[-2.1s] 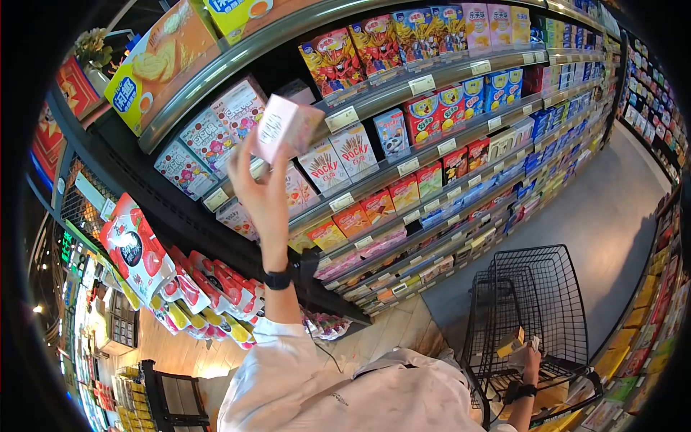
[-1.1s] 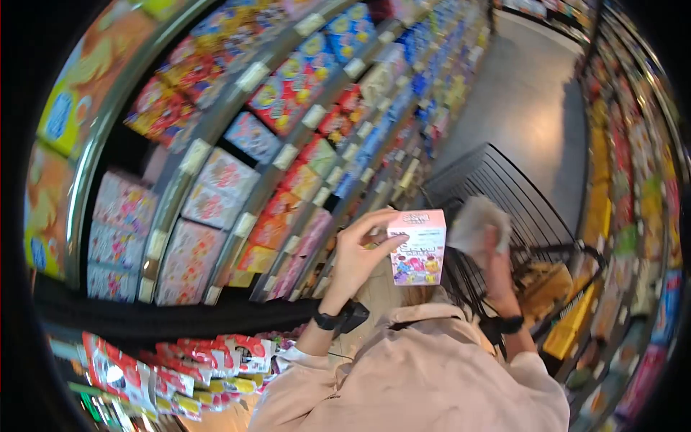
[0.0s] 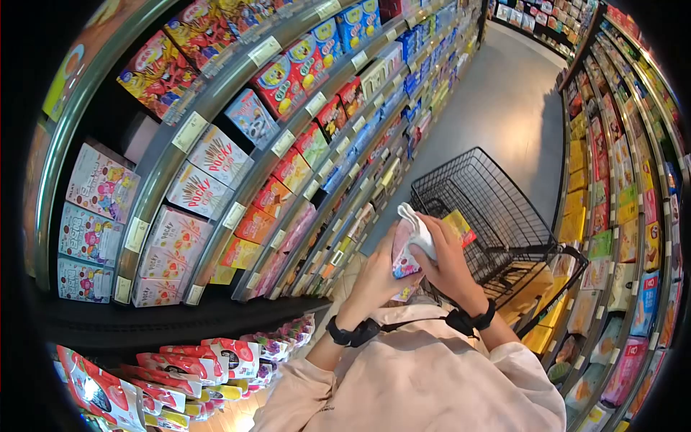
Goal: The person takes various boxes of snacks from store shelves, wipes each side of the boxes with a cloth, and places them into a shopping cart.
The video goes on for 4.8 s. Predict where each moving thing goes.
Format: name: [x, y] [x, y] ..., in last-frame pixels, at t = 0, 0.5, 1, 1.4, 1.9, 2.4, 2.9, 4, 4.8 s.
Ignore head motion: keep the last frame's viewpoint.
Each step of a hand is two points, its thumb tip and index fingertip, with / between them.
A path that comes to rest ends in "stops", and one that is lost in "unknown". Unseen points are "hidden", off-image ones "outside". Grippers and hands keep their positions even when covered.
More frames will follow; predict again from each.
pink cartoon snack box: [407, 255] [402, 268] [385, 253] [398, 266] [402, 267] [398, 258] [369, 233] [418, 244] [383, 250]
white cloth: [418, 230] [420, 255] [464, 230] [422, 254] [437, 251] [406, 259] [433, 253] [433, 277] [412, 276]
left hand: [421, 275]/[398, 224] [395, 291]/[402, 248] [377, 268]/[351, 232] [404, 285]/[396, 252] [403, 284]/[376, 240] [400, 277]/[383, 239] [356, 253]/[330, 238] [391, 279]/[392, 259] [377, 287]/[353, 248]
right hand: [415, 250]/[420, 219] [411, 281]/[410, 246] [473, 233]/[461, 228] [423, 263]/[412, 252] [445, 255]/[429, 245] [407, 280]/[395, 255] [438, 256]/[427, 248] [452, 242]/[427, 234] [422, 253]/[406, 248]

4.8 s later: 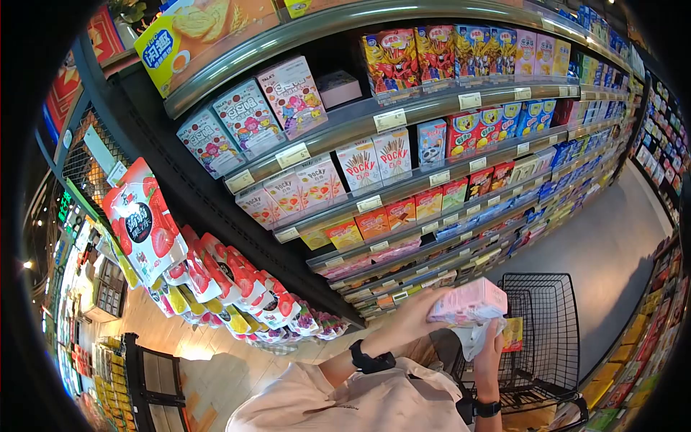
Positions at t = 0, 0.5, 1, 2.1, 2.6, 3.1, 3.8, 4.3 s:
pink cartoon snack box: [469, 303] [311, 121] [335, 85] [340, 70] [345, 76] stops
white cloth: [474, 337] [468, 331] [472, 338] [470, 334] [469, 333] [463, 331] [454, 328] [453, 328]
left hand: [447, 327]/[453, 287] [339, 160]/[301, 140] [343, 111]/[312, 100] [347, 92]/[316, 85] [344, 87]/[319, 66] [329, 76]/[320, 48] [304, 83]/[294, 57] [311, 79]/[295, 55]
right hand: [494, 323]/[483, 314] [489, 323]/[474, 317] [496, 331]/[480, 323] [492, 326]/[477, 319] [492, 326]/[477, 318] [487, 323]/[470, 317] [476, 319]/[461, 313] [477, 319]/[460, 313]

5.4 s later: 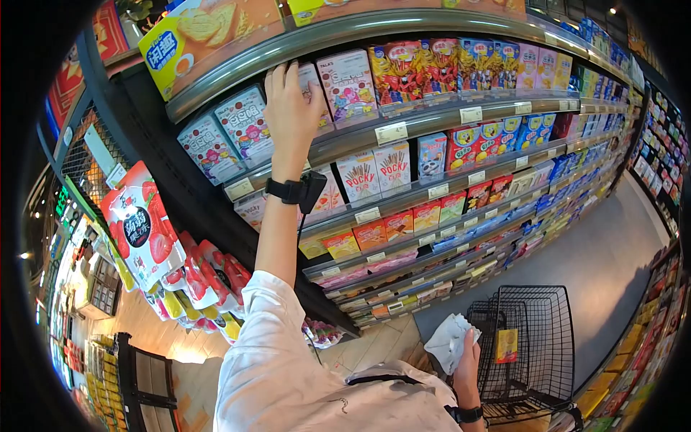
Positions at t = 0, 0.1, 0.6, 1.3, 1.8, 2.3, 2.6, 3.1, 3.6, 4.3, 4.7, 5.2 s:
white cloth: [450, 341] [450, 341] [440, 339] [441, 342] [429, 340] [443, 344] [473, 355] [463, 360] [458, 363] [454, 331] [449, 328] [484, 333]
orange biscuit box: [370, 234] [370, 234] [370, 234] [370, 234] [370, 234] [370, 234] [370, 234] [370, 234] [377, 238] [425, 336] [416, 345] [437, 331]
left hand: [312, 82]/[297, 63] [295, 85]/[283, 67] [266, 104]/[249, 89] [236, 126]/[220, 111] [243, 140]/[224, 121] [360, 230]/[359, 222] [373, 285]/[369, 277] [349, 255]/[339, 237] [374, 256]/[374, 233] [419, 311]/[425, 305] [430, 331]/[439, 317] [424, 341]/[428, 314]
right hand: [472, 332]/[456, 328] [472, 331]/[456, 327] [461, 328]/[446, 325] [462, 331]/[446, 327] [451, 329]/[434, 325] [466, 335]/[450, 330] [497, 351]/[487, 346] [490, 356]/[478, 351] [480, 360]/[467, 354] [444, 337]/[446, 324] [431, 333]/[441, 315] [482, 334]/[492, 318]

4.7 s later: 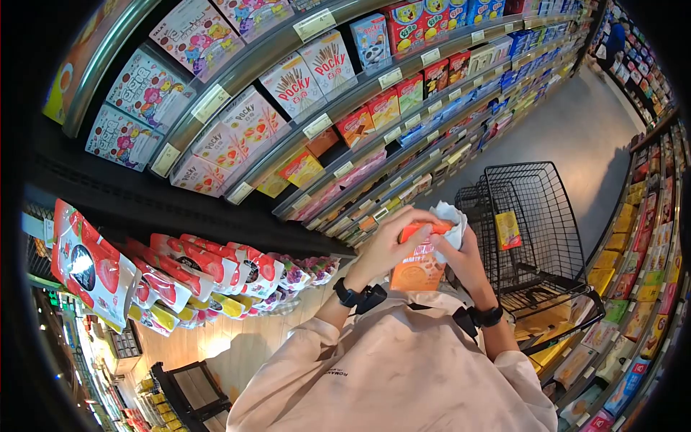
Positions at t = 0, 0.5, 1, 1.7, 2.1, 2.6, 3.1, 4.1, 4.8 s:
white cloth: [450, 227] [491, 225] [478, 242] [495, 220] [470, 236] [499, 227] [481, 234] [464, 235] [464, 231]
orange biscuit box: [420, 257] [439, 233] [446, 238] [453, 227] [453, 236] [468, 229] [444, 235] [445, 221] [436, 217]
left hand: [430, 237]/[437, 218] [426, 249]/[421, 217] [436, 247]/[437, 218] [430, 234]/[420, 196] [442, 238]/[437, 200] [454, 249]/[443, 202] [426, 238]/[430, 207] [436, 220]/[420, 177] [421, 203]/[414, 179]
right hand: [433, 239]/[437, 214] [489, 226]/[494, 206] [473, 236]/[478, 219] [503, 218]/[490, 215] [464, 230]/[462, 220] [499, 216]/[494, 213] [467, 237]/[468, 224] [451, 225]/[452, 213] [452, 229]/[456, 206]

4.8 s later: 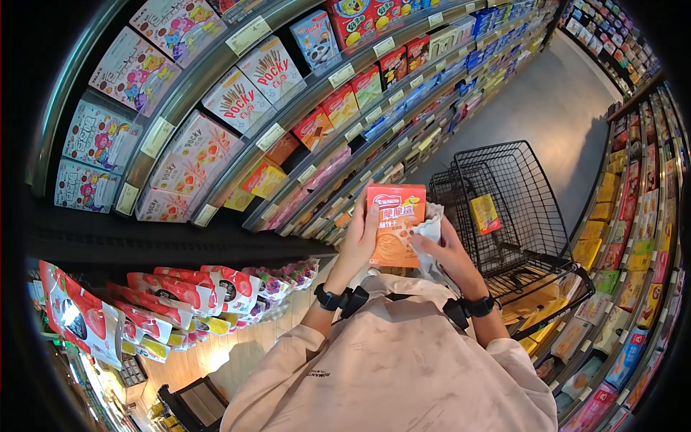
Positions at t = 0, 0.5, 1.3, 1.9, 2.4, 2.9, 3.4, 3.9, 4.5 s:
white cloth: [430, 232] [433, 245] [430, 248] [436, 213] [433, 221] [443, 232] [442, 232] [459, 235] [463, 231]
orange biscuit box: [395, 225] [412, 232] [388, 220] [379, 212] [405, 224] [411, 229] [418, 229] [422, 229] [433, 227]
left hand: [380, 208]/[372, 182] [402, 228]/[392, 192] [375, 215]/[369, 194] [369, 210]/[350, 184] [412, 245]/[382, 189] [410, 240]/[379, 189] [418, 250]/[399, 194] [395, 221]/[410, 220] [432, 226]/[398, 179]
right hand: [417, 231]/[420, 205] [419, 227]/[426, 213] [446, 251]/[425, 215] [448, 217]/[434, 210] [409, 250]/[428, 203] [420, 240]/[431, 211] [418, 250]/[426, 218] [427, 250]/[438, 223] [429, 242]/[442, 212]

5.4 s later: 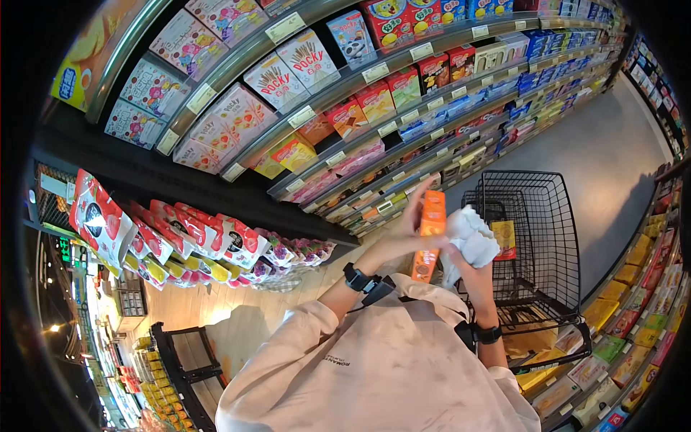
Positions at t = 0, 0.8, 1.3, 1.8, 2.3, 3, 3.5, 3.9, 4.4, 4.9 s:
white cloth: [472, 239] [464, 237] [456, 228] [451, 226] [457, 228] [523, 276] [504, 296] [513, 291] [525, 274] [380, 224]
orange biscuit box: [430, 234] [435, 224] [425, 219] [420, 217] [428, 217] [518, 263] [511, 271] [497, 273] stops
red and orange biscuit box: [347, 118] [347, 118] [347, 118] [347, 118] [347, 118] [347, 118] [347, 118] [351, 115] [362, 155] [368, 198]
left hand: [445, 244]/[436, 186] [326, 140]/[324, 124] [323, 126]/[320, 131] [323, 128]/[319, 134] [323, 131]/[320, 125] [345, 185]/[334, 164] [335, 153]/[326, 137] [350, 128]/[339, 105] [362, 156]/[347, 138] [360, 179]/[363, 176]
right hand: [446, 253]/[454, 238] [440, 235]/[448, 218] [433, 229]/[442, 212] [427, 227]/[433, 214] [434, 226]/[441, 212] [520, 269]/[518, 269] [520, 284]/[515, 294] [527, 285]/[520, 282] [535, 268]/[531, 267] [409, 220]/[404, 201]

